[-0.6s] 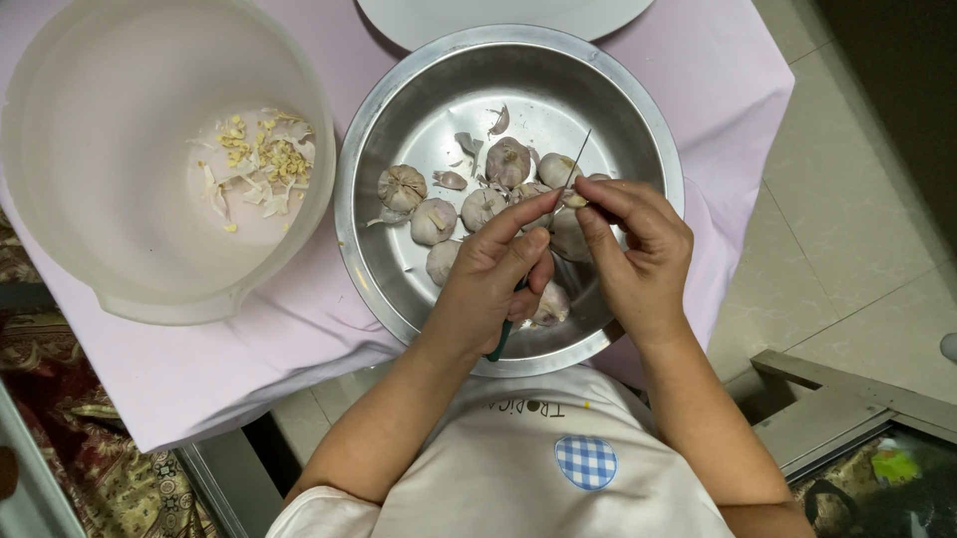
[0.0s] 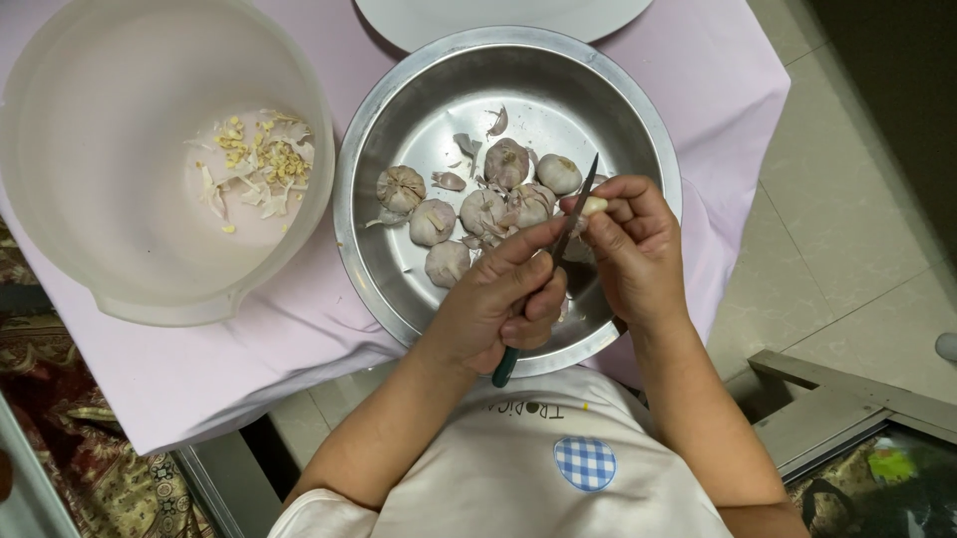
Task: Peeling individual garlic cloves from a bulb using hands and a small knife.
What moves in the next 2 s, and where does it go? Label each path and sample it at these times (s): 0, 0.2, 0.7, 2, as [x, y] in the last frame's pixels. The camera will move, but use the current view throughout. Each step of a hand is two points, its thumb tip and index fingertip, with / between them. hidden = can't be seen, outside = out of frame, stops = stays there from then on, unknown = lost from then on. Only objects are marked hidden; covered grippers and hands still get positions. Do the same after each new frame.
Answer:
small knife with green handle: [555, 257] [507, 236] [538, 229] [548, 238]
garlic clove with pale cut end: [592, 206] [576, 180] [595, 182] [595, 182]
unpeeled garlic clove: hidden hidden [548, 224] [567, 219]
left hand: [542, 254]/[562, 214] [499, 237]/[517, 192] [527, 238]/[547, 197] [536, 252]/[553, 192]
right hand: [590, 208]/[601, 191] [603, 204]/[614, 188] [556, 231]/[545, 187] [593, 215]/[573, 199]

